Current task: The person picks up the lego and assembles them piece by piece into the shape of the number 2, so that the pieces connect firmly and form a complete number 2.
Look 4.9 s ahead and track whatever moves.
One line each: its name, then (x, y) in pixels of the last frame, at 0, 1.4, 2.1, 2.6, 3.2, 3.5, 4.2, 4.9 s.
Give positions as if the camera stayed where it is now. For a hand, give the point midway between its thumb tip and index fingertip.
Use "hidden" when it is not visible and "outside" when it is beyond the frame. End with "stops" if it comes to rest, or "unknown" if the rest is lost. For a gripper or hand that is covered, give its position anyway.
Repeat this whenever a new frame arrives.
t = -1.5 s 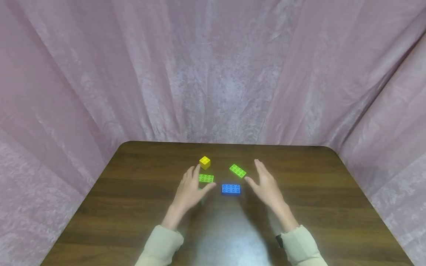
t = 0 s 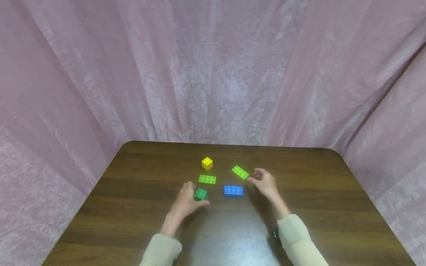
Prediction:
lime green flat lego piece: (240, 172) (240, 172) (240, 172) (234, 170) (239, 163) (240, 159) (240, 161) (241, 173)
dark green square lego brick: (200, 194) (200, 194) (201, 194) (197, 189) (197, 185) (197, 185) (195, 178) (195, 178)
left hand: (201, 195) (199, 195) (199, 196) (196, 192) (195, 188) (194, 187) (193, 181) (193, 181)
right hand: (250, 173) (242, 176) (243, 175) (239, 173) (243, 166) (245, 162) (244, 164) (246, 177)

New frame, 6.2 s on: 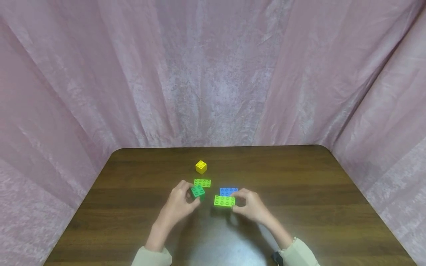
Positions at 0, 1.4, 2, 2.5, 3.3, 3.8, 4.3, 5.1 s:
lime green flat lego piece: (224, 201) (221, 214) stops
dark green square lego brick: (198, 192) (206, 203) (208, 205) (208, 204) (209, 207) (211, 209) stops
left hand: (195, 194) (203, 204) (205, 206) (204, 206) (206, 209) (208, 210) stops
right hand: (230, 201) (225, 214) stops

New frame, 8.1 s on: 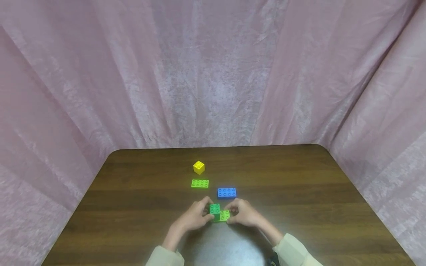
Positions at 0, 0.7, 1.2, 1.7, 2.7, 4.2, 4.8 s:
left hand: (213, 212) (212, 213) (212, 215) (212, 216) (213, 215) (219, 204) (216, 195)

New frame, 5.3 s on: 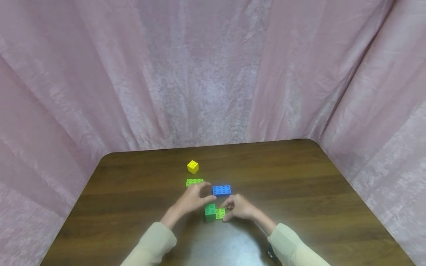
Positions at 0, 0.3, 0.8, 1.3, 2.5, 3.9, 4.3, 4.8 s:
blue flat lego piece: (222, 190) (222, 190) (222, 190) (222, 190) (220, 192) (217, 183) stops

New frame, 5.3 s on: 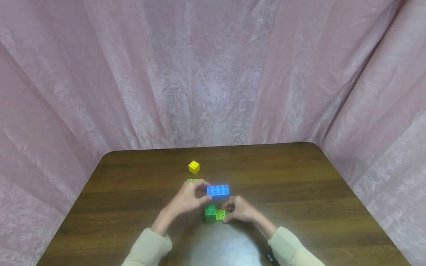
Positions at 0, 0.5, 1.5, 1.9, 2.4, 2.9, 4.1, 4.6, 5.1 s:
blue flat lego piece: (218, 191) (218, 198) (217, 205) (216, 205) stops
left hand: (210, 192) (209, 199) (209, 205) stops

